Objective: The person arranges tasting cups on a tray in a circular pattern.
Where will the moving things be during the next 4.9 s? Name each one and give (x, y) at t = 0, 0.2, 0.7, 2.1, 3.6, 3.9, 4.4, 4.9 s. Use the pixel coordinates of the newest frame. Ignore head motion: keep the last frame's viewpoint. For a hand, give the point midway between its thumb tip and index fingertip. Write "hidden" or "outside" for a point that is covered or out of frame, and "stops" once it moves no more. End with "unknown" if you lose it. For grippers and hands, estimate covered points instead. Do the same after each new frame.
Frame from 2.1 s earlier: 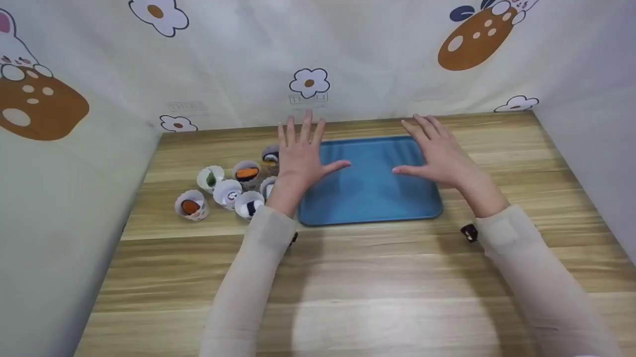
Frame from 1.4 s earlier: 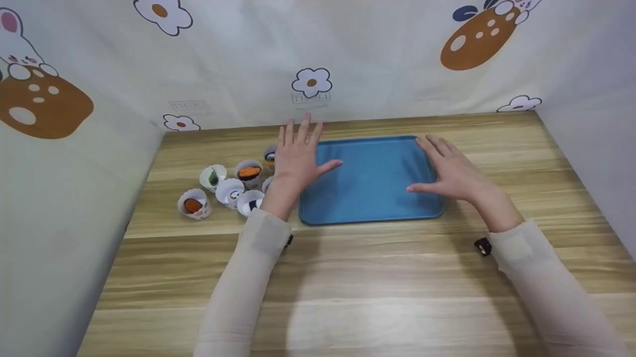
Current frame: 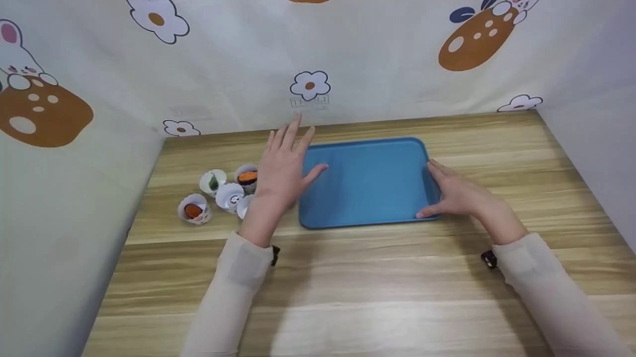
left hand: (315, 150) (308, 150) (266, 159) (194, 183) (194, 208) (197, 211) (192, 207) (191, 200)

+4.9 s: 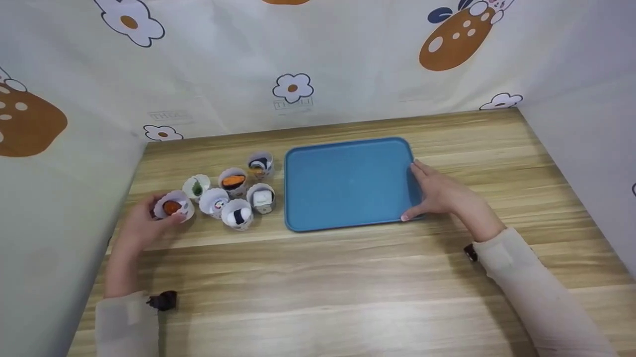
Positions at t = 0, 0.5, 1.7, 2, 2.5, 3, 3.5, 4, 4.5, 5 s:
white paper cup with red-orange sushi: (174, 206) (178, 199) (207, 178) (218, 174) (240, 167) (258, 163) (276, 158) (293, 153) (311, 150) (326, 146)
left hand: (173, 206) (179, 200) (207, 180) (218, 174) (239, 167) (259, 164) (277, 158) (294, 155) (310, 151) (325, 148)

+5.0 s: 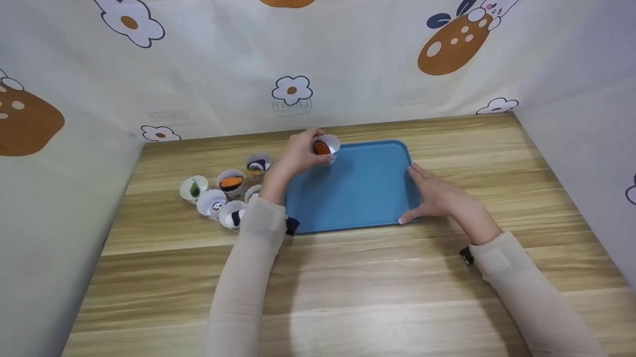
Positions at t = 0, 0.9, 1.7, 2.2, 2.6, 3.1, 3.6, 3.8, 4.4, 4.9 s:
white paper cup with red-orange sushi: (325, 149) (341, 141) (346, 146) stops
left hand: (324, 150) (340, 142) (343, 146) (343, 149) (343, 148) (345, 148) (344, 145) (343, 143) (347, 140) (331, 139)

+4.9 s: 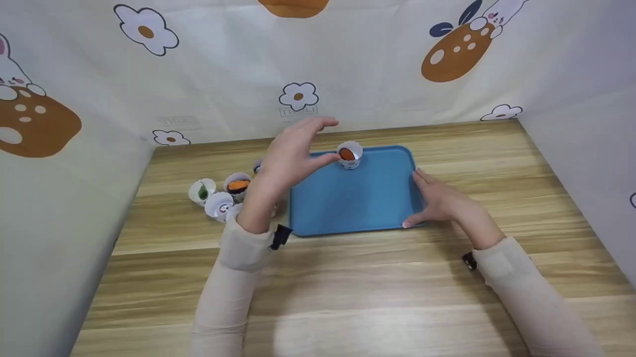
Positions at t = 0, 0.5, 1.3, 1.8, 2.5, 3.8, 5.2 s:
white paper cup with green-topped sushi: (203, 191) (203, 191) (203, 191) (203, 191) (203, 191) (204, 190) (196, 176)
left hand: (336, 142) (296, 140) (228, 147) (189, 158) (190, 181) (201, 193) (193, 177)

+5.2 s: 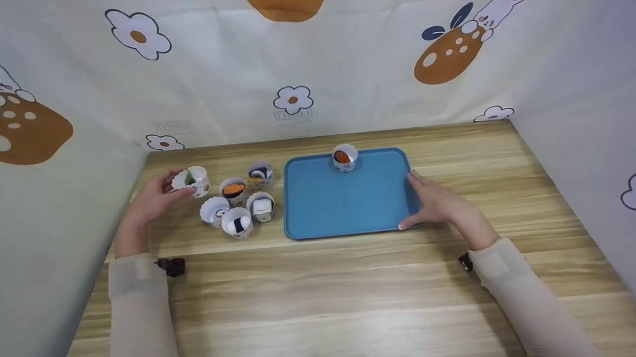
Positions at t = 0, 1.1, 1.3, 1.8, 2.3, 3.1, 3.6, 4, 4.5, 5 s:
white paper cup with green-topped sushi: (191, 180) (212, 175) (216, 177) (227, 177) (240, 174) (262, 171) (274, 170) (286, 170) (303, 168) (321, 168)
left hand: (187, 182) (209, 178) (213, 180) (225, 180) (237, 177) (259, 173) (272, 173) (284, 171) (301, 170) (319, 170)

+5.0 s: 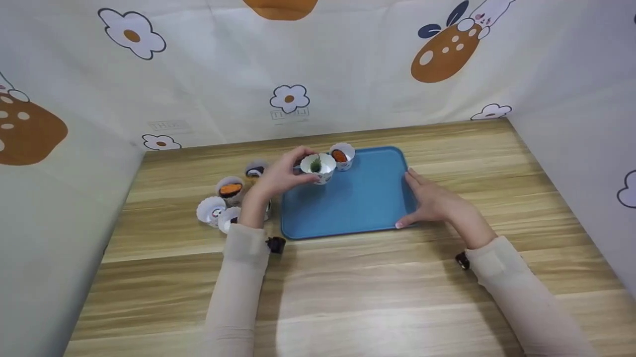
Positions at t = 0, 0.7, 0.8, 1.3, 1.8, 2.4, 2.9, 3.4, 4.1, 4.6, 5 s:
white paper cup with green-topped sushi: (318, 168) (344, 167) (348, 166) (364, 163) (365, 159) (367, 163) stops
left hand: (316, 169) (342, 168) (346, 167) (361, 165) (363, 161) (364, 163) (364, 165) (362, 162) (353, 154) (344, 147) (330, 143)

